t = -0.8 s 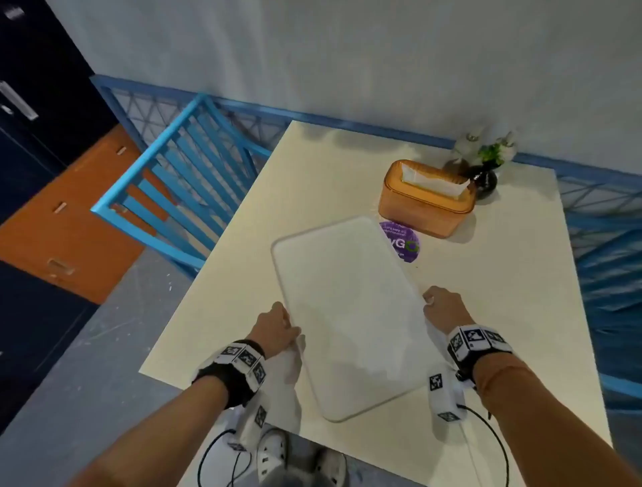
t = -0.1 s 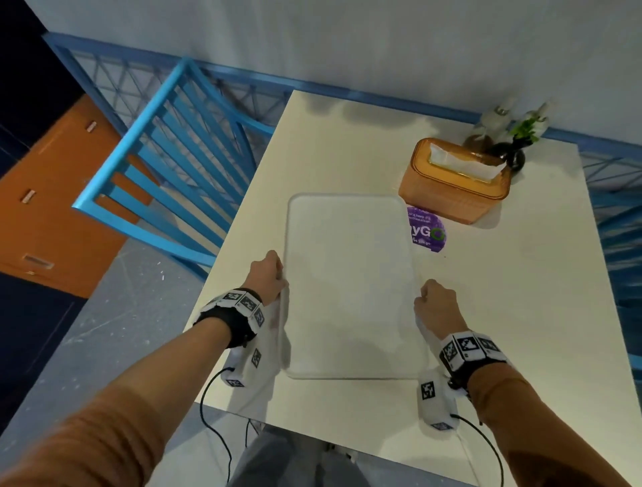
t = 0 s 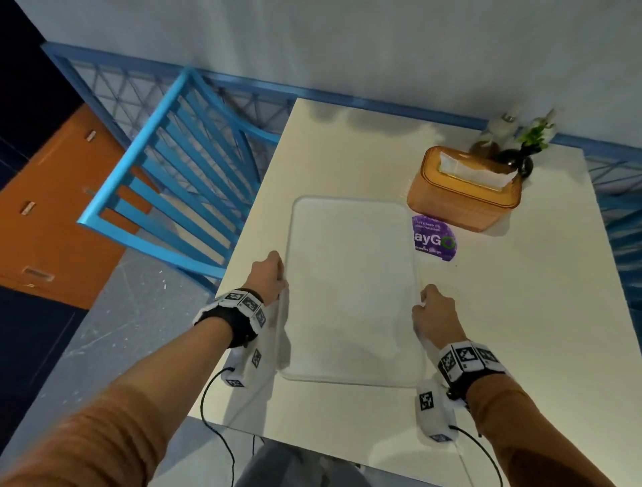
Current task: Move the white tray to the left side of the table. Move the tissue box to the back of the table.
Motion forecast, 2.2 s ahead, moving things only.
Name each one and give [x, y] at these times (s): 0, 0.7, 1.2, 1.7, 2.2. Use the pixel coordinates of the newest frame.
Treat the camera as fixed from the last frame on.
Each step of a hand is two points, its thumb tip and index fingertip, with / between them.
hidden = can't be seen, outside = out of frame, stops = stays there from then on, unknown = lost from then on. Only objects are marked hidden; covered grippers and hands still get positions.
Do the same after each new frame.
white tray: [352, 288] [307, 244] stops
left hand: [281, 280]/[281, 271] [247, 229]/[250, 222] [248, 228]/[250, 221] [281, 224]/[283, 211] [416, 188]/[409, 178]
right hand: [422, 307]/[424, 306] [367, 273]/[373, 271] [368, 274]/[373, 272] [403, 284]/[399, 282] [516, 225]/[524, 212]

